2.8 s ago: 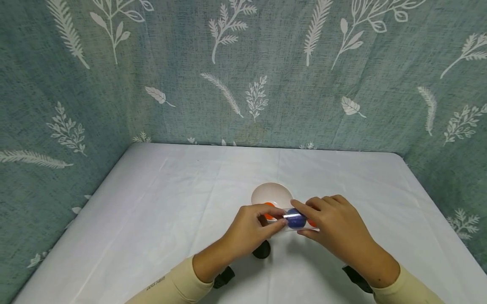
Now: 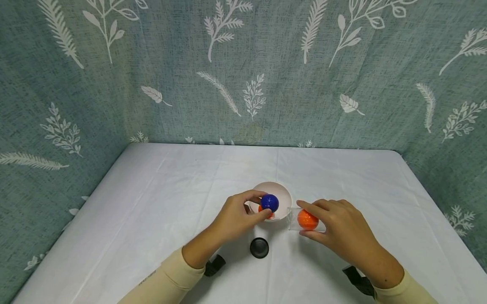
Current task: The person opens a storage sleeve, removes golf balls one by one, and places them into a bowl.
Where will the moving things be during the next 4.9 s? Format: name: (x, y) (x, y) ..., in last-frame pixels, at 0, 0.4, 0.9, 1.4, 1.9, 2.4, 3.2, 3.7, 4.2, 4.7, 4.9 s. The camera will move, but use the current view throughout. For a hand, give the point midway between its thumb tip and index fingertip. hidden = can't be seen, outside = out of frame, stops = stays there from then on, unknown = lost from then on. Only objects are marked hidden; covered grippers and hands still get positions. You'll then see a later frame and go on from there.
blue golf ball: (269, 203) (269, 209) (273, 210) (275, 209) stops
left hand: (264, 205) (262, 211) (266, 210) (268, 209) (271, 212) (276, 205) (286, 221) stops

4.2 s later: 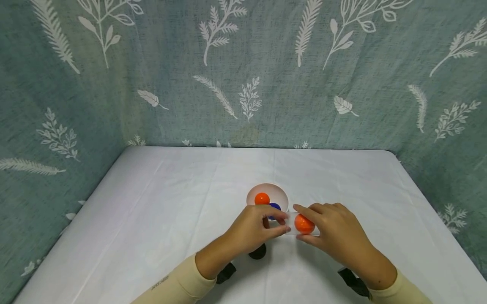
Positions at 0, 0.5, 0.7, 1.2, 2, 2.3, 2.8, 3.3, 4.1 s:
orange golf ball: (304, 223) (299, 224) (295, 223) (295, 223) (294, 223) (294, 224) (294, 224) (293, 223) (289, 223)

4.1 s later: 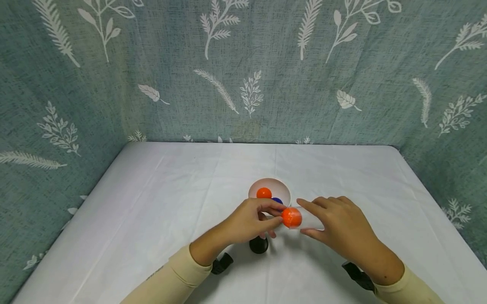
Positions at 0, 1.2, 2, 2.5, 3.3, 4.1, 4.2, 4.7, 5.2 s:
clear plastic storage tube: (314, 219) (314, 220) (316, 211) (316, 210) (316, 210) (320, 194) stops
orange golf ball: (291, 218) (289, 219) (267, 201) (264, 204) stops
left hand: (280, 214) (281, 218) (261, 202) (257, 205) (257, 205) (259, 201) stops
right hand: (292, 217) (293, 218) (296, 210) (297, 209) (296, 209) (306, 191) stops

